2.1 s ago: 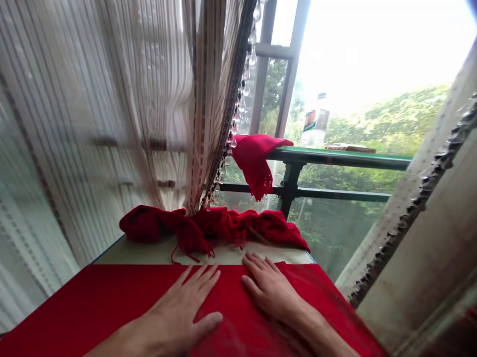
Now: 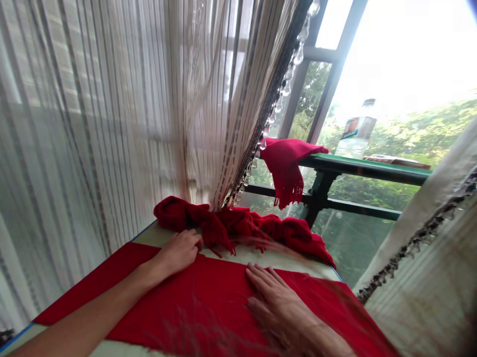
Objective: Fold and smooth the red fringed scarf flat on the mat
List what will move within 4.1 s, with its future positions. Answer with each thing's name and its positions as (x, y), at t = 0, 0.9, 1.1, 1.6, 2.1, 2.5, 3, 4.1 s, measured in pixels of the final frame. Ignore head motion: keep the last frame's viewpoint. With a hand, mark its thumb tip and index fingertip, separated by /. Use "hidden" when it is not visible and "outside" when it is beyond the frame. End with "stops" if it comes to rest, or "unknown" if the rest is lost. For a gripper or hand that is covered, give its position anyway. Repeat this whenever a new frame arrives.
red scarf folded into a long strip: (220, 302) (220, 302) (220, 302) (220, 302) (219, 292) (220, 294) (216, 295) (220, 298)
crumpled red fringed scarf: (224, 226) (235, 220) (230, 223) stops
left hand: (194, 246)/(201, 250) (241, 240)/(236, 239) (229, 247)/(233, 254) (242, 302)/(241, 266) (252, 304)/(249, 264) (262, 318)/(254, 271) (270, 324)/(262, 271) (257, 321)/(250, 272)
right hand: (248, 302)/(244, 270) (252, 302)/(244, 270) (251, 304)/(244, 271) (258, 286)/(251, 266) (263, 277)/(258, 260) (267, 275)/(262, 259) (267, 274)/(262, 259) (268, 274)/(267, 259)

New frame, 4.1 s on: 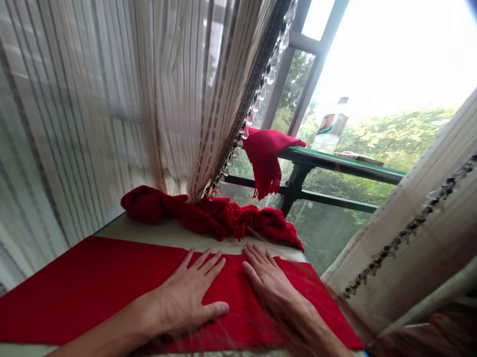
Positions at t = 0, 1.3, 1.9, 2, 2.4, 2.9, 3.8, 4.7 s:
left hand: (230, 308)/(226, 262) (233, 289)/(237, 267) (236, 278)/(250, 273) (236, 281)/(252, 276) (228, 291)/(239, 292) (224, 294)/(234, 300) (232, 317)/(250, 304) (246, 315)/(242, 271)
right hand: (243, 263)/(243, 249) (272, 234)/(237, 232) (274, 239)/(232, 236) (275, 238)/(232, 235) (259, 245)/(239, 251) (259, 245)/(276, 263) (249, 256)/(267, 272) (250, 250)/(264, 268)

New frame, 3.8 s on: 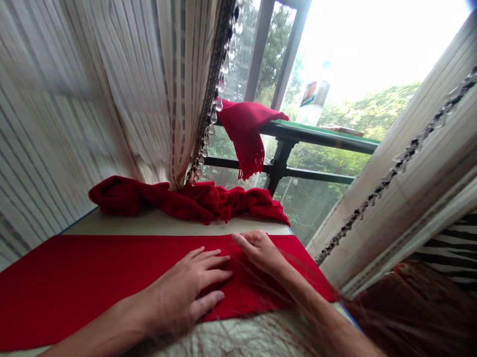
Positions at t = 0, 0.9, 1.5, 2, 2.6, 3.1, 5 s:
red scarf folded into a long strip: (171, 276) (170, 275) (167, 276) (167, 275) (172, 275) (181, 277) (157, 278)
left hand: (219, 294)/(236, 280) (233, 290)/(228, 251) (237, 298)/(229, 250) (237, 304)/(233, 254) (241, 312)/(237, 239) (245, 317)/(243, 237) (154, 280)/(157, 241)
right hand: (233, 236)/(252, 249) (234, 230)/(250, 246) (234, 230)/(250, 246) (233, 230)/(250, 245) (233, 231)/(248, 247) (233, 230)/(241, 249) (217, 267)/(210, 247)

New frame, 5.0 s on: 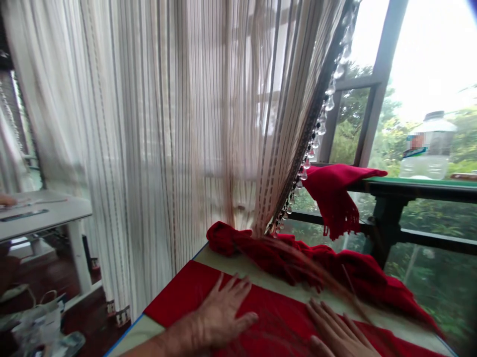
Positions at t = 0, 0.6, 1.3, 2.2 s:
red scarf folded into a long strip: (257, 322) (265, 325) (281, 331) (281, 331)
left hand: (256, 323)/(252, 282) (266, 323)/(262, 288) (240, 294)/(235, 267) outside/(327, 331)
right hand: (314, 345)/(301, 310) (310, 340)/(298, 313) (313, 339)/(304, 304) (321, 337)/(311, 300)

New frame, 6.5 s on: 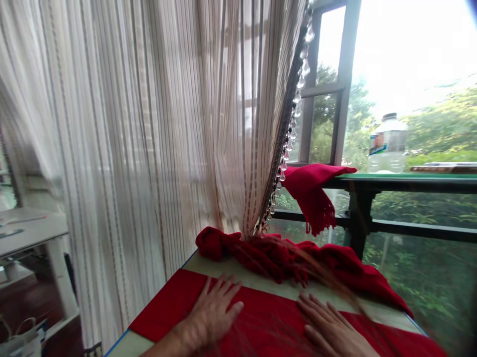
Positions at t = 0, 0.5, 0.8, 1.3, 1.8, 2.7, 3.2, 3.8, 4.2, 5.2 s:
left hand: (242, 304)/(242, 283) (221, 291)/(219, 270) (291, 348)/(280, 306) (183, 291)/(184, 272) (247, 296)/(247, 274) (298, 350)/(291, 302) outside/(290, 304) outside/(291, 306) outside/(292, 307) outside/(295, 309)

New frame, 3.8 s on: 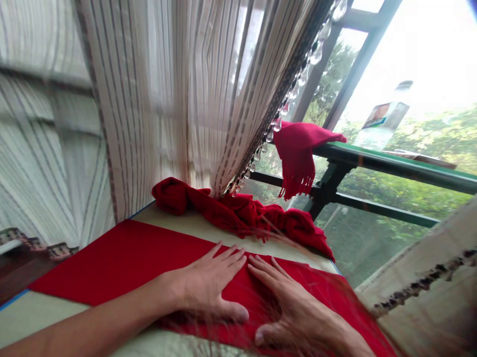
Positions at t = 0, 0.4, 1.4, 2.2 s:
left hand: (249, 323)/(249, 260) (249, 319)/(249, 261) (254, 314)/(252, 263) unknown
right hand: (255, 349)/(248, 264) (253, 324)/(247, 262) unknown

